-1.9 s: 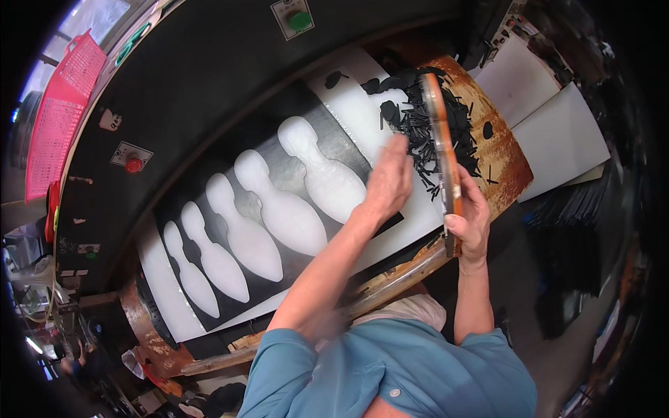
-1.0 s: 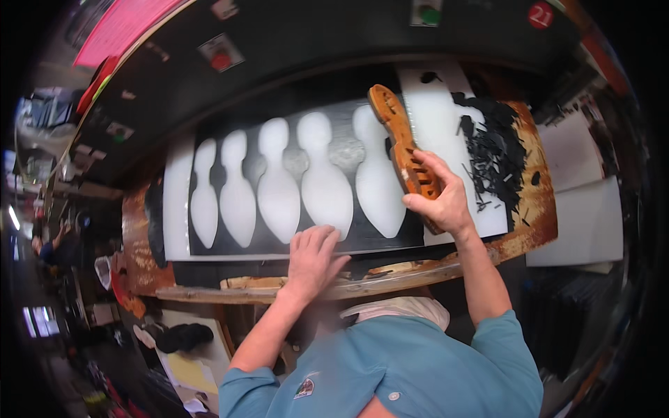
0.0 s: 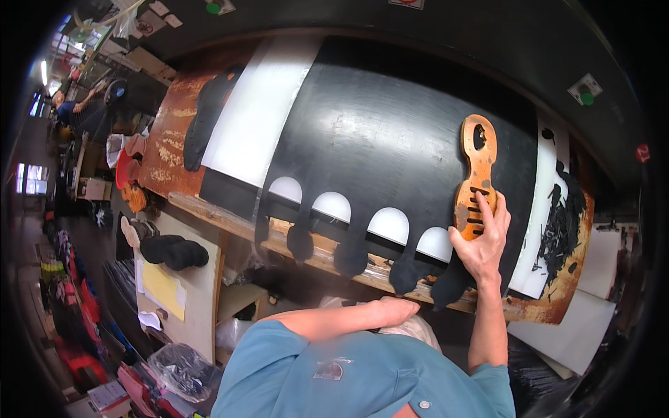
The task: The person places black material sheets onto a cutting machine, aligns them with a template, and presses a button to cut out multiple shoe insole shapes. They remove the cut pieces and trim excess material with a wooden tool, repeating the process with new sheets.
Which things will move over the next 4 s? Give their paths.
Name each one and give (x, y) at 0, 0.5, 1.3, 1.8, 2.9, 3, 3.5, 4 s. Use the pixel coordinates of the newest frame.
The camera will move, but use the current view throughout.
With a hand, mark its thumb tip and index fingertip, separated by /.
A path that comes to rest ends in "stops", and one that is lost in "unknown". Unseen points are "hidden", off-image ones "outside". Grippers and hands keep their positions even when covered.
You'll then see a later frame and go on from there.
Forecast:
orange wooden cutting die: (477, 180) (454, 176) (332, 105) (324, 121) stops
large black rubber sheet: (392, 172) (385, 146) (386, 164) stops
worn wooden sliding press table: (366, 178) (366, 178) (366, 178) (306, 155) (339, 241) (336, 241) (320, 227) (249, 173)
left hand: (414, 320)/(410, 314) (296, 168)/(295, 141) (290, 166)/(286, 134) (296, 235)/(295, 231) (304, 206)/(295, 203) (304, 207)/(295, 205) (307, 211)/(295, 212) (286, 194)/(289, 188)
right hand: (457, 232)/(478, 197) (425, 224)/(456, 185) (301, 145)/(322, 113) (320, 187)/(342, 153) (452, 246)/(451, 257) (450, 245)/(451, 256) (450, 246)/(451, 255) (315, 155)/(345, 120)

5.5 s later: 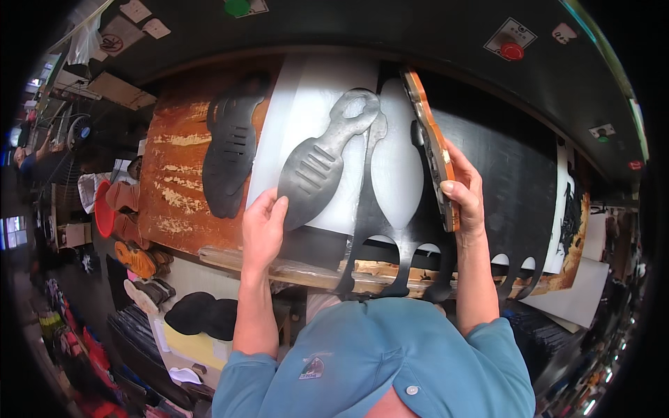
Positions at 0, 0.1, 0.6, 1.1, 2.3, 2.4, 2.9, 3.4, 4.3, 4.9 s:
orange wooden cutting die: (433, 146) (433, 145) (463, 160) (433, 149) (398, 152) (405, 165) (405, 165) (405, 165) (405, 165) (436, 239)
worn wooden sliding press table: (366, 178) (366, 178) (366, 178) (366, 178) (414, 219) (416, 231) (436, 240) (431, 243) (378, 277) (363, 289)
black slotted sole cutout: (324, 159) (327, 155) (229, 136) (216, 143) stops
left hand: (286, 194)/(292, 188) (287, 185)/(291, 175) (217, 175)/(203, 161) (369, 215)/(365, 174) (365, 259)/(366, 253) (363, 253)/(362, 249) (363, 221)/(358, 217) (368, 218)/(359, 215) (357, 301)/(354, 299) (380, 278)/(375, 257)
right hand: (449, 187)/(436, 140) (449, 185)/(436, 138) (448, 215)/(468, 167) (416, 200)/(433, 160) (404, 202)/(428, 164) (468, 193)/(488, 177) (592, 240)/(582, 238) (506, 236)/(508, 243) (452, 287)/(467, 275) (412, 338)/(427, 290)

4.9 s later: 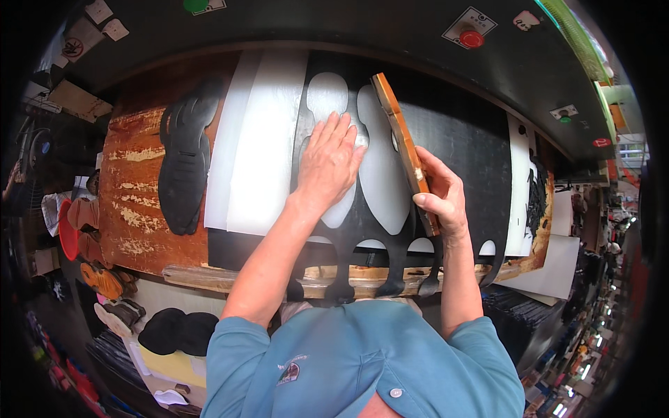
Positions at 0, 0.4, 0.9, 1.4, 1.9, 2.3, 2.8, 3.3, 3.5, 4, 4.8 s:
orange wooden cutting die: (406, 148) (413, 146) (415, 146) (435, 155) (427, 152) (419, 155) (423, 205) (423, 205) (423, 205) (423, 205) (418, 231)
worn wooden sliding press table: (334, 172) (334, 172) (334, 172) (334, 172) (334, 172) (379, 200) (387, 234) (394, 236) (393, 237) (374, 238) (341, 251)
black slotted sole cutout: hidden (407, 150) (233, 144) (184, 154) stops
left hand: (359, 151)/(351, 127) (408, 195)/(400, 161) (204, 184)/(198, 171) (334, 185)/(327, 151) (327, 194)/(330, 171) (352, 266)/(353, 266) (342, 245)/(338, 250) (350, 234)/(338, 236) (351, 236)/(340, 239) (353, 270)/(343, 274) (386, 243)/(391, 221)
right hand: (416, 198)/(413, 150) (437, 181)/(420, 143) (443, 180)/(422, 140) (430, 197)/(445, 158) (414, 201)/(447, 164) (404, 195)/(434, 166) (566, 197)/(559, 198) (466, 232)/(470, 237) (466, 232)/(469, 236) (460, 251)/(461, 252) (406, 269)/(425, 231)

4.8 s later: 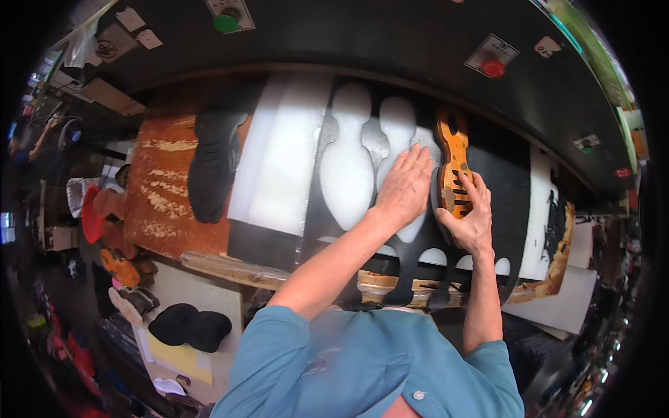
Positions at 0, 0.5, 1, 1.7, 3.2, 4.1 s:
orange wooden cutting die: (454, 169) (472, 185) (481, 187) (482, 188) (448, 184) hidden
large black rubber sheet: (423, 188) (423, 188) (423, 188) (418, 189) (364, 206) (364, 206)
worn wooden sliding press table: (355, 188) (355, 188) (355, 188) (355, 188) (390, 217) (427, 241)
black slotted sole cutout: hidden (463, 183) (377, 167) (193, 160) stops
left hand: (421, 183)/(426, 160) (477, 245)/(469, 190) (345, 180)/(356, 169) (388, 193)/(383, 158) (379, 254)/(383, 248) (395, 240)/(380, 241)
right hand: (441, 212)/(460, 175) (477, 227)/(475, 190) (498, 221)/(482, 189) (497, 222)/(483, 188) (423, 224)/(458, 193) (574, 242)/(566, 243)

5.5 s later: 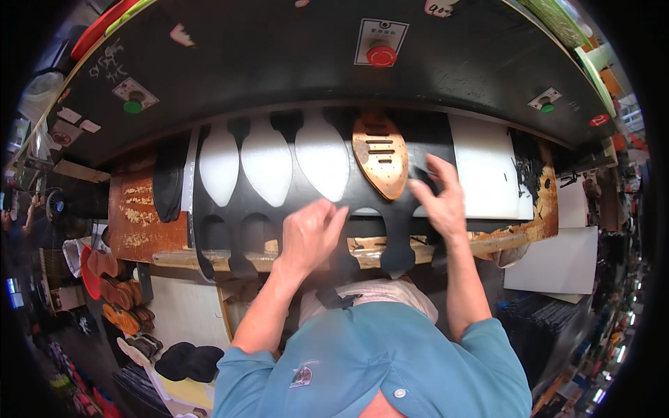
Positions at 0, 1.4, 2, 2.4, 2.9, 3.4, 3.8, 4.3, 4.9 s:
orange wooden cutting die: (378, 148) (403, 172) (403, 171) (423, 168) (412, 168) (410, 175) (414, 192) stops
worn wooden sliding press table: (334, 193) (299, 209) (299, 209) (299, 209) (299, 209) (340, 230) (348, 231) (379, 242) (370, 231)
black slotted sole cutout: hidden (281, 184) (165, 210) stops
left hand: (342, 211)/(329, 219) (243, 208)/(247, 195) (215, 201)/(197, 186) (254, 203)/(242, 180) (257, 203)/(247, 181) (356, 288)/(357, 283) (351, 277)/(349, 280) (384, 263)/(375, 265) (386, 273)/(371, 277)
right hand: (414, 184)/(427, 158) (425, 197)/(410, 164) (422, 196)/(410, 162) (414, 210)/(427, 171) (404, 209)/(417, 170) (397, 203)/(423, 169) (529, 194)/(519, 196) (514, 226)/(508, 234) (478, 235)/(478, 242)

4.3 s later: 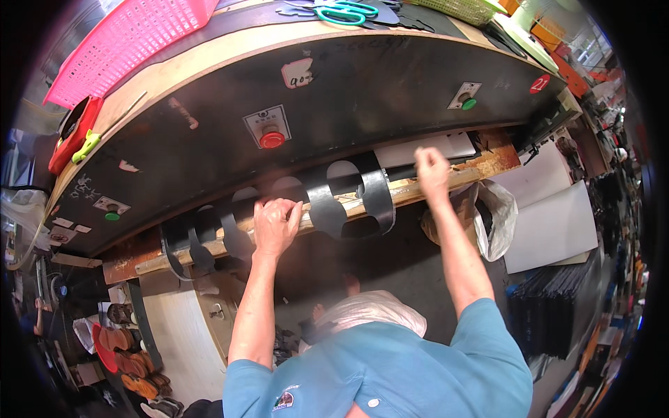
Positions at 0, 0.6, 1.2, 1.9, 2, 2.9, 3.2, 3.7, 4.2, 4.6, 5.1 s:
orange wooden cutting die: (315, 150) (315, 150) (315, 150) (354, 209) (353, 211) (359, 213) (361, 209) (355, 215) (469, 176) (427, 187) (411, 209)
large black rubber sheet: (282, 209) (282, 209) (282, 209) (282, 209) (282, 209) (282, 209) (282, 209) (281, 257) (275, 252) (278, 261) (289, 259)
worn wooden sliding press table: (314, 209) (310, 207) (306, 236) (302, 256) stops
black slotted sole cutout: hidden hidden hidden hidden hidden (190, 254) (153, 266) (153, 275) stops
left hand: (299, 204)/(294, 209) (304, 213)/(293, 220) (320, 261)/(314, 259) (346, 259)/(333, 227) (354, 265)/(343, 230) (188, 281)/(180, 274) (152, 289)/(143, 283) (240, 259)/(229, 242) (242, 259)/(233, 242) (274, 242)/(257, 223) (319, 280)/(297, 254)
right hand: (417, 148)/(417, 159) (391, 171)/(397, 180) (375, 206)/(384, 191) (361, 236)/(358, 203) (360, 237)/(356, 206) (363, 253)/(365, 218) (368, 249)/(367, 215) (356, 253)/(364, 217) (504, 213)/(468, 172) (441, 190)/(430, 180) (411, 234)/(418, 208)

